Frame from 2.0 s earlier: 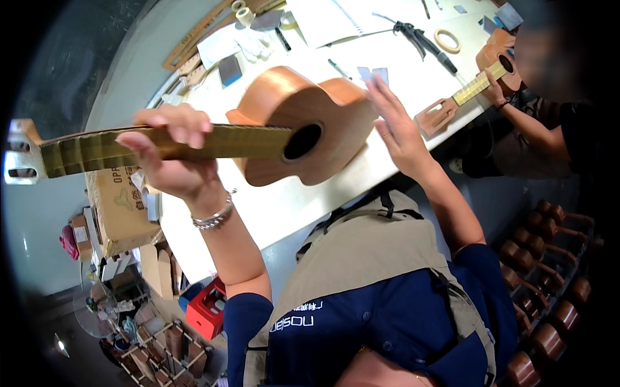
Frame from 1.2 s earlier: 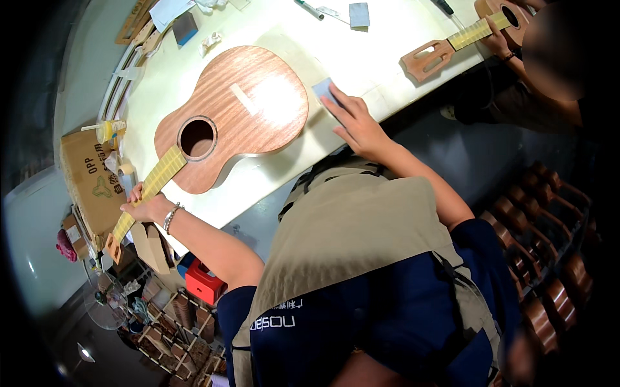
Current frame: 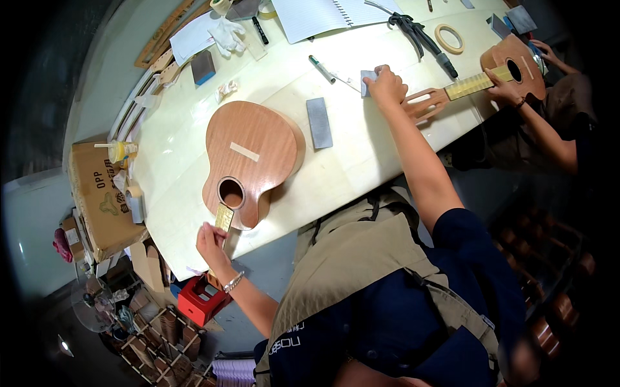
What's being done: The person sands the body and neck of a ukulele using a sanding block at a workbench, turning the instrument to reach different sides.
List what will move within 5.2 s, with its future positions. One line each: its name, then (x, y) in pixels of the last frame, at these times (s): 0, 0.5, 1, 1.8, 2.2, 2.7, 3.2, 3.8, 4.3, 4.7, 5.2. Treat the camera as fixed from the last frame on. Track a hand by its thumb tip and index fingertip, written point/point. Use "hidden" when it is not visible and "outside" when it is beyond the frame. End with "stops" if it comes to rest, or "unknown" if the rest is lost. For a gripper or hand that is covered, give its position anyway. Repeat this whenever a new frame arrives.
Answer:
wooden ukulele: (247, 164) (245, 162) (255, 164) (258, 164) (257, 166) (259, 165) stops
small grey folded sandpaper: (369, 83) (338, 121) (271, 155) (270, 132) (272, 147) (268, 133) (268, 131) (267, 127) (271, 139) (272, 125) (271, 138)
left hand: (202, 223)/(215, 231) (310, 148)/(303, 112) (307, 118)/(302, 117) (308, 110)/(301, 113) (305, 107)/(297, 111) (304, 106)/(297, 111) (305, 105)/(298, 110) (304, 104)/(297, 110) (302, 103)/(305, 98) (298, 104)/(309, 91) (298, 103)/(311, 90)
right hand: (364, 81)/(381, 71) (369, 112)/(375, 106) (306, 159)/(316, 149) (304, 161)/(306, 145) (302, 163)/(305, 146) (306, 157)/(302, 140) (305, 158)/(304, 142) (306, 153)/(304, 138) (305, 162)/(306, 147) (309, 151)/(306, 138) (306, 159)/(302, 146)

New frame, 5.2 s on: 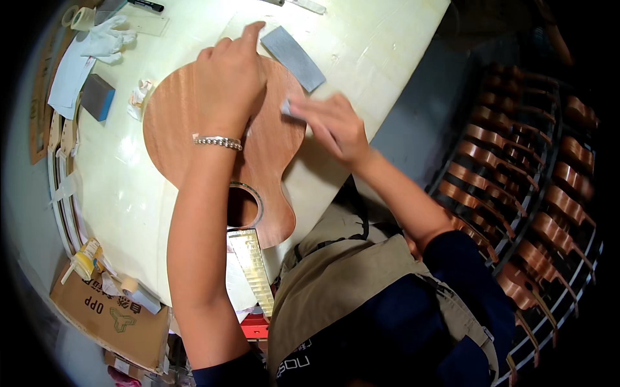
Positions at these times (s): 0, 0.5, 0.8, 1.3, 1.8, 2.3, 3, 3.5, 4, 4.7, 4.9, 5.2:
small grey folded sandpaper: (290, 108) (292, 102) (290, 109) (308, 39) (317, 111) (328, 100) (311, 54) (308, 88) (311, 107) (308, 84) (315, 103) (317, 103)
left hand: (250, 50)/(260, 26) (249, 50)/(259, 27) (248, 50)/(258, 27) (248, 44)/(260, 22) (243, 38)/(248, 20) (250, 39)/(256, 26) stops
right hand: (305, 116)/(291, 102) (307, 112)/(294, 94) (302, 121)/(292, 102) (318, 70)/(306, 52) (304, 90)/(318, 57) (300, 87)/(309, 80) (296, 59)/(310, 54) (322, 94)/(299, 73) (300, 119)/(300, 93) (298, 104)/(296, 82) (301, 108)/(298, 86) (306, 109)/(299, 86)

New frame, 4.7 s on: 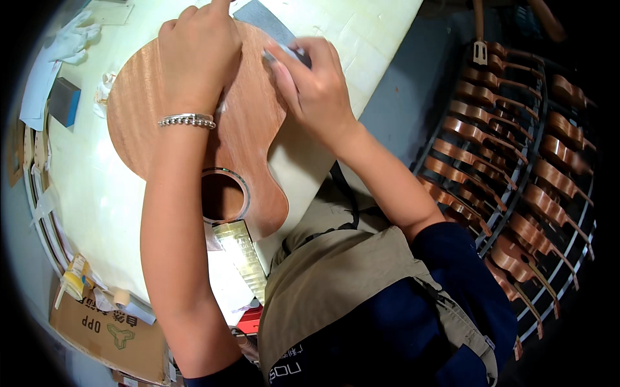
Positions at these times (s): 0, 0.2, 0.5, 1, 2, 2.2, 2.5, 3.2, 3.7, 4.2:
small grey folded sandpaper: (288, 57) (295, 77) (298, 77) (290, 74) (311, 34) (294, 54) (293, 51) (281, 17) (299, 64) outside
right hand: (277, 80)/(274, 56) (280, 84)/(277, 60) (287, 85)/(277, 59) (278, 85)/(269, 55) (301, 20)/(293, 20) (267, 53)/(278, 51) (265, 45)/(287, 50) (260, 34)/(286, 29) (264, 65)/(289, 49) outside

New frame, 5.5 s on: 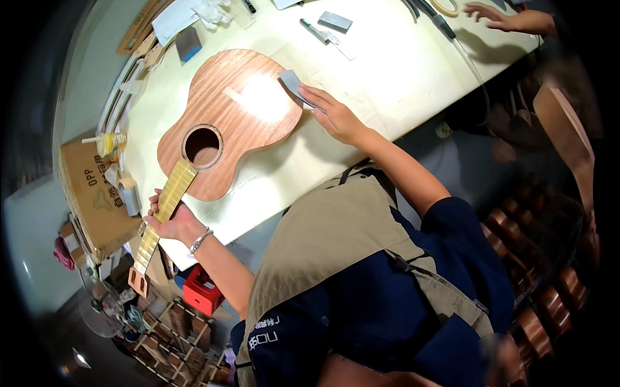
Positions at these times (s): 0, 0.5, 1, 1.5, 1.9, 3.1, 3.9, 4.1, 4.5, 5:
wooden ukulele: (230, 124) (227, 126) (222, 151) (232, 180) stops
long grey sanding block: (298, 89) (315, 83) (322, 96) stops
small grey folded sandpaper: (335, 21) (335, 21) (332, 24) (299, 183) (298, 183) (307, 203) (292, 197) (292, 199) (300, 197) (327, 153)
left hand: (143, 217)/(152, 213) (149, 211)/(158, 210) (122, 217)/(133, 217) (128, 218)/(137, 223) (126, 215)/(134, 221) (132, 217)/(139, 223) stops
right hand: (315, 110)/(302, 89) (315, 106)/(312, 87) (333, 29)/(339, 16) (322, 193)/(300, 191) (320, 197)/(302, 195) (326, 204)/(309, 199) (321, 196)/(298, 199) (320, 193)/(296, 199) (320, 194)/(299, 202) (329, 164)/(328, 155)

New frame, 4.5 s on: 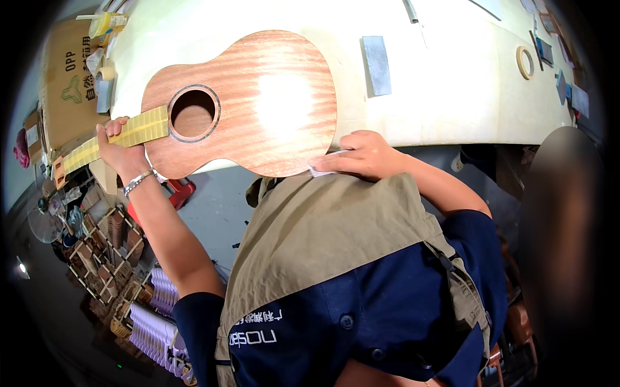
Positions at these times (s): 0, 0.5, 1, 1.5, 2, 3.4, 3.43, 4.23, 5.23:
wooden ukulele: (234, 107) (235, 104) (233, 104) (232, 103) (231, 107) (235, 107) (234, 105) (229, 98) (235, 64)
long grey sanding block: (376, 65) (376, 65) (376, 65) (376, 65) (376, 65) (376, 65) (376, 65) (367, 46) (423, 36)
small grey folded sandpaper: (325, 165) (374, 133) (391, 113) (331, 159) (316, 158) (326, 143) (324, 141) (398, 13) (398, 13)
left hand: (99, 127)/(107, 135) (97, 123)/(104, 133) (100, 123)/(106, 134) (100, 125)/(107, 135) (105, 132)/(110, 141) (100, 133)/(107, 141) (100, 133)/(108, 141) (103, 170)/(114, 172) (37, 222)/(53, 168)
right hand: (336, 166)/(314, 167) (363, 142)/(366, 131) (372, 112)/(375, 94) (333, 172)/(318, 156) (329, 161)/(307, 149) (330, 156)/(322, 151) (329, 156)/(320, 151) (371, 75)/(369, 48) (403, 74)/(426, 34)

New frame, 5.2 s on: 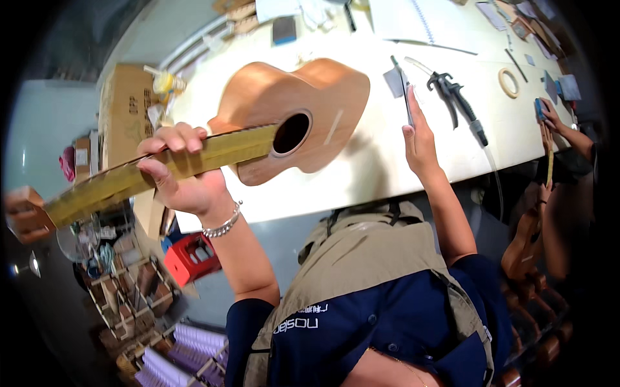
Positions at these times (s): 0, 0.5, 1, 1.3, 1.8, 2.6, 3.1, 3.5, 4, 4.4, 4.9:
wooden ukulele: (289, 121) (355, 106) (313, 107) (293, 108) (292, 102) (267, 137) (251, 155) (264, 152) (269, 136) (259, 130) (269, 85)
long grey sanding block: (405, 95) (308, 62) (314, 81) (345, 87) (255, 87) (272, 95) (265, 95) (306, 88) (348, 123) (336, 75) (278, 41)
left hand: (132, 177)/(164, 151) (193, 123)/(265, 103) (152, 156)/(220, 124) (135, 189)/(182, 160) (149, 180)/(190, 155) (140, 211)/(160, 203) (208, 180)/(212, 172) (213, 175)/(218, 167) (191, 173)/(197, 167) (175, 147)/(164, 151) (228, 59)/(232, 55)
right hand: (398, 127)/(407, 92) (321, 134)/(308, 83) (309, 128)/(305, 61) (347, 119)/(352, 77) (274, 140)/(256, 83) (289, 146)/(282, 98) (274, 141)/(266, 108) (310, 119)/(301, 92) (349, 109)/(334, 106) (344, 94)/(335, 72) (276, 117)/(281, 53)

